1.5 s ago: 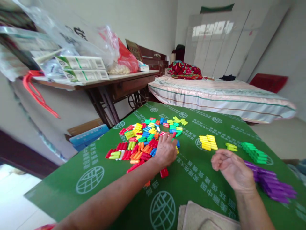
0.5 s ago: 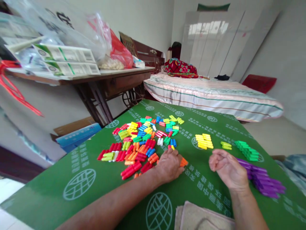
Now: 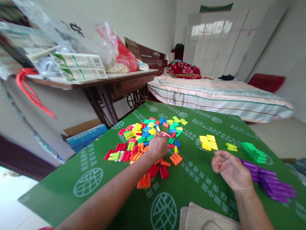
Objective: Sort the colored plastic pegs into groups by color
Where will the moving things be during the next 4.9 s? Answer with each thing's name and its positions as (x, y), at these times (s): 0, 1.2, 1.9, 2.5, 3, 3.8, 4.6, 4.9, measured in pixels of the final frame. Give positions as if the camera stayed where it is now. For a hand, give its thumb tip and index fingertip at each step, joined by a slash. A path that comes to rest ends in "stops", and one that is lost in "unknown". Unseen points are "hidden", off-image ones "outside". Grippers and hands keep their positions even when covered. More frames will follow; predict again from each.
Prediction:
white peg block: hidden hidden (211, 165) (223, 164) (222, 165) stops
left hand: (168, 145)/(167, 143) (209, 172)/(204, 166) (213, 170)/(208, 165) (226, 171)/(219, 164) (189, 162)/(189, 158) (145, 149)/(148, 149) (141, 144)/(145, 143) (141, 142)/(145, 142)
right hand: (230, 157)/(217, 154) (266, 156)/(247, 151) (265, 156)/(246, 150) (261, 154)/(243, 150) (235, 154)/(222, 152) (182, 161)/(184, 165) (185, 160)/(186, 162) (185, 159)/(185, 161)

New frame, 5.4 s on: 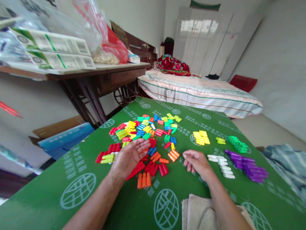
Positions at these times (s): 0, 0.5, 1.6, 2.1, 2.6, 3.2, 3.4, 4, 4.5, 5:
left hand: (137, 141)/(143, 141) (138, 141)/(144, 141) (142, 146)/(145, 142) (144, 151)/(145, 143) (144, 152)/(145, 144) (144, 151)/(145, 144) (143, 150)/(145, 144) (144, 152)/(145, 144) (143, 150)/(145, 145) (138, 142)/(144, 145)

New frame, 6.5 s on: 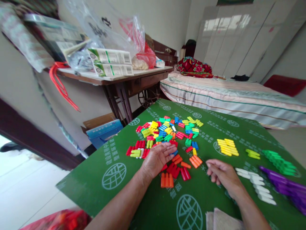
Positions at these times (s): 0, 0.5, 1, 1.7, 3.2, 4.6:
left hand: (167, 146)/(170, 145) (167, 147)/(169, 145) (167, 150)/(167, 145) (167, 151)/(166, 145) (164, 149)/(162, 150) (163, 150)/(162, 148)

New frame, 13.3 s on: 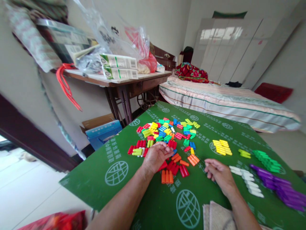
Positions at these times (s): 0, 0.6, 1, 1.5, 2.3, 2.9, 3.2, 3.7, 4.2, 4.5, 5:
left hand: (166, 149)/(165, 147) (164, 149)/(163, 146) (165, 148)/(164, 146) (164, 148)/(164, 145) (165, 146)/(164, 144) (166, 146)/(165, 144) (166, 146)/(165, 144) (163, 144)/(162, 143) (159, 142)/(159, 141) (161, 143)/(162, 143) (167, 149)/(170, 149)
right hand: (205, 164)/(204, 162) (205, 164)/(205, 162) (204, 162)/(204, 161) (204, 161)/(204, 161) stops

